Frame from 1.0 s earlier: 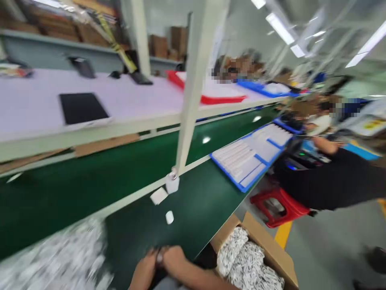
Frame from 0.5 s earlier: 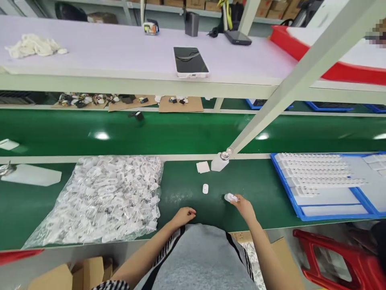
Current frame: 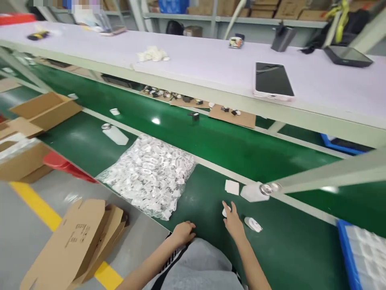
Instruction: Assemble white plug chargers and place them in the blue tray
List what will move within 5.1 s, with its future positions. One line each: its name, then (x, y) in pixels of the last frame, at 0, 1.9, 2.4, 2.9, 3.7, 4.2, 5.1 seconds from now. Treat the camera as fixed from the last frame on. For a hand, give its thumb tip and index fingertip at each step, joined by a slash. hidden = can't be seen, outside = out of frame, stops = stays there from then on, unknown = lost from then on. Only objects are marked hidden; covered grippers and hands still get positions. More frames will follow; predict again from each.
white plug charger: (115, 111) (115, 111) (130, 114) (149, 118) (217, 220) stops
white pronged charger cap: (226, 212) hidden hidden (208, 174) (226, 216) (217, 216) hidden
left hand: (193, 235)/(195, 229) (132, 127)/(133, 126) (132, 120)/(132, 116) (153, 126)/(151, 123) (214, 223)/(216, 215) stops

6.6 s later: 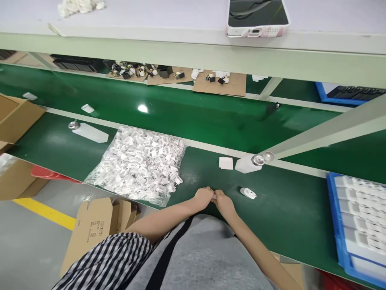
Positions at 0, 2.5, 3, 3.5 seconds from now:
white plug charger: (214, 196) hidden (247, 204) (247, 204)
white plug charger: (87, 109) (136, 131) (192, 200) (199, 201)
left hand: (210, 196)/(211, 196) (152, 142)/(156, 136) (199, 200)/(202, 193) (201, 198)/(204, 191)

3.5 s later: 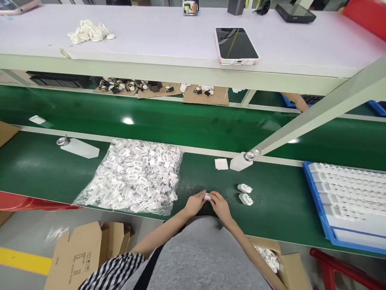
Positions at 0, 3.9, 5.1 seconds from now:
white plug charger: (245, 188) (245, 188) (255, 190)
white plug charger: (245, 199) (245, 199) (254, 196)
white plug charger: (207, 197) (224, 219) (257, 202)
left hand: (205, 199)/(207, 192) (217, 216)/(216, 218) (252, 201)/(261, 186)
right hand: (210, 197)/(206, 195) (228, 223)/(223, 219) (257, 210)/(270, 189)

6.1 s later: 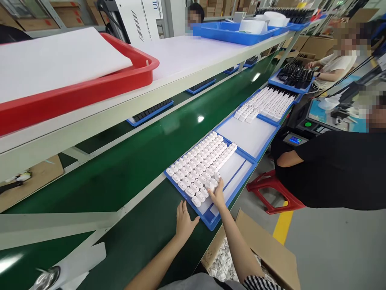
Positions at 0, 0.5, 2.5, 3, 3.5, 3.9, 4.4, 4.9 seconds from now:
left hand: (196, 214)/(186, 202) (199, 217)/(193, 205) unknown
right hand: (208, 187)/(220, 176) (215, 174)/(219, 171) outside outside outside outside outside outside

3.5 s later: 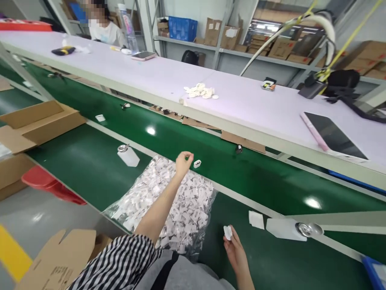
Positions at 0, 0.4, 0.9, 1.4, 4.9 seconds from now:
white plug charger: (197, 164) (209, 164) (222, 233) (223, 233) hidden
white pronged charger cap: (228, 233) (237, 214) (236, 228) (226, 232) hidden
left hand: (191, 157)/(189, 154) (208, 169)/(206, 166) (219, 234)/(222, 230) (220, 237)/(223, 229) (167, 239)/(165, 230)
right hand: (231, 233)/(231, 226) (239, 213)/(235, 212) (235, 230)/(239, 230) (226, 235)/(227, 233) unknown

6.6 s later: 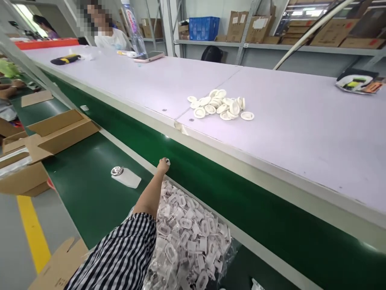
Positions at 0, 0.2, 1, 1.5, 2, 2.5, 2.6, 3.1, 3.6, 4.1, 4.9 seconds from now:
white plug charger: (167, 162) (178, 167) outside outside outside outside outside outside outside outside outside
left hand: (168, 166)/(166, 159) (179, 172)/(179, 166) outside outside outside outside outside outside outside outside outside

